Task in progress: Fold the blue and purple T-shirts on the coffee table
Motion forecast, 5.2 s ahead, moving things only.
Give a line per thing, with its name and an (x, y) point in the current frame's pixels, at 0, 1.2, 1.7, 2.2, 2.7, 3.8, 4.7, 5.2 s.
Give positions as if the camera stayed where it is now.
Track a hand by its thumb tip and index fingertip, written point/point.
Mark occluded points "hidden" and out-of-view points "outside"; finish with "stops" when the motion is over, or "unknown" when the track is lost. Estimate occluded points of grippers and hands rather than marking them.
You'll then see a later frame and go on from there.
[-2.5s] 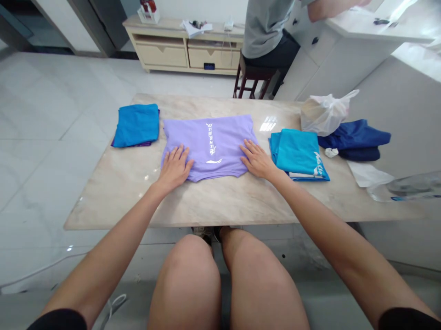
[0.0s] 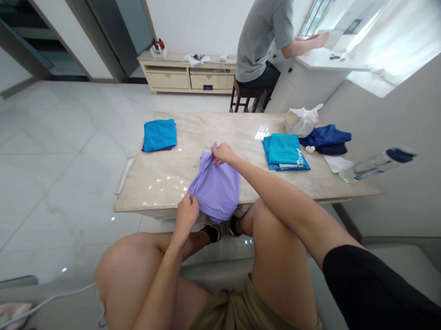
lavender T-shirt: (217, 187) (220, 187) (228, 152) (232, 150) (228, 176) (232, 186) (298, 118) (299, 160)
left hand: (192, 199)/(197, 198) (216, 176)/(211, 175) (206, 144)/(201, 149) (200, 135)/(195, 145) (201, 157)/(198, 159) (222, 186)/(221, 180) (239, 172)/(235, 167) (245, 172)/(240, 168)
right hand: (211, 149)/(212, 157) (231, 180)/(234, 181) (248, 139)/(248, 143) (259, 134)/(265, 144) (247, 155)/(250, 154) (241, 178)/(243, 175) (313, 110)/(312, 112) (303, 198)/(299, 199)

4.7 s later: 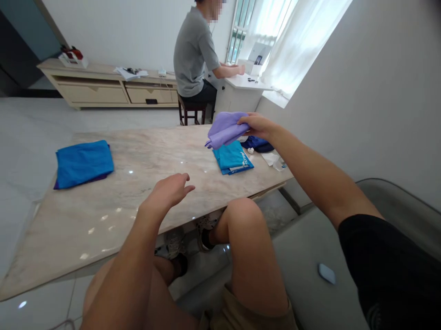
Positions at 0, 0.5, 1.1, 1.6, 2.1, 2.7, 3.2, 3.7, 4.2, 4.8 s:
lavender T-shirt: (227, 129) (238, 163) stops
left hand: (191, 186)/(187, 182) (196, 184)/(192, 182) (195, 327)/(190, 287) (176, 329)/outside (189, 324)/outside (191, 321)/(147, 328) (183, 327)/outside (190, 324)/outside outside outside
right hand: (239, 122)/(239, 123) (251, 193)/(250, 195) (235, 275)/(233, 243) (231, 296)/(220, 277) (234, 299)/(226, 290) (240, 289)/(234, 274) (242, 284)/(238, 269) (248, 281)/(245, 264) (244, 283)/(240, 266) (243, 282)/(240, 266)

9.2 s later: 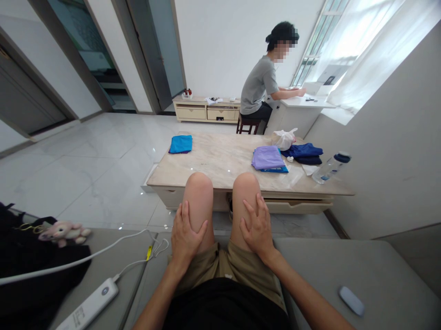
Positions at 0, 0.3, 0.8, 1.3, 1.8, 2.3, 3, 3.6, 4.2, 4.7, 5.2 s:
left hand: (203, 219)/(186, 201) (203, 219)/(186, 201) (203, 219)/(186, 201) (203, 219)/(185, 201) (203, 219)/(185, 201) (203, 219)/(185, 201) (203, 219)/(185, 201) (203, 219)/(185, 200) (188, 163)/(188, 164) (173, 153)/(169, 154) (180, 124)/(178, 124)
right hand: (244, 218)/(243, 201) (244, 218)/(243, 201) (244, 217)/(244, 201) (244, 217)/(243, 201) (244, 218)/(244, 202) (244, 218)/(243, 200) (244, 218)/(243, 201) (243, 218)/(242, 200) (237, 199)/(236, 181) unknown

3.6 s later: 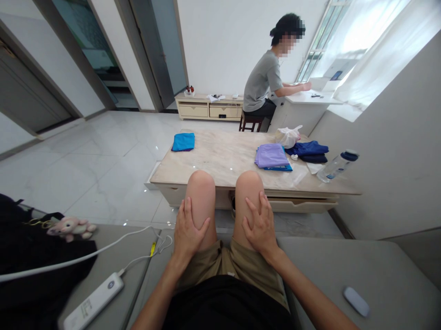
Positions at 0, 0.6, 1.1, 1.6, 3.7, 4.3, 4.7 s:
blue T-shirt with chest logos: (183, 141) (183, 141) (186, 141) (185, 133) (223, 162) (222, 117) (220, 95)
left hand: (206, 217)/(188, 197) (191, 161)/(191, 161) (176, 150)/(172, 151) (183, 121)/(181, 121) unknown
right hand: (247, 216)/(246, 198) (241, 197)/(239, 179) unknown

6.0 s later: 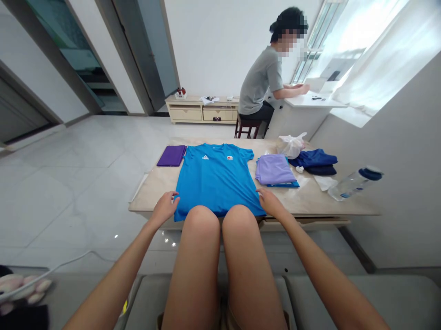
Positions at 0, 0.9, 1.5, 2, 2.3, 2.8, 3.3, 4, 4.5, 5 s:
blue T-shirt with chest logos: (218, 179) (217, 163) (217, 164) (218, 175) (216, 177) (218, 179) (218, 181) (217, 174) (218, 178) (218, 181)
left hand: (179, 198)/(179, 195) (201, 161)/(200, 156) (200, 171)/(198, 164) (196, 195)/(192, 186) (195, 200)/(191, 196) (197, 188)/(194, 178) (196, 196)/(194, 185) (202, 175)/(199, 166) (198, 193)/(195, 184) (198, 184)/(196, 175)
right hand: (259, 195)/(253, 191) (234, 162)/(238, 156) (235, 172)/(238, 165) (238, 193)/(240, 183) (239, 195)/(240, 190) (241, 186)/(241, 178) (239, 192)/(240, 182) (235, 172)/(236, 166) (237, 193)/(239, 183) (240, 183)/(240, 176)

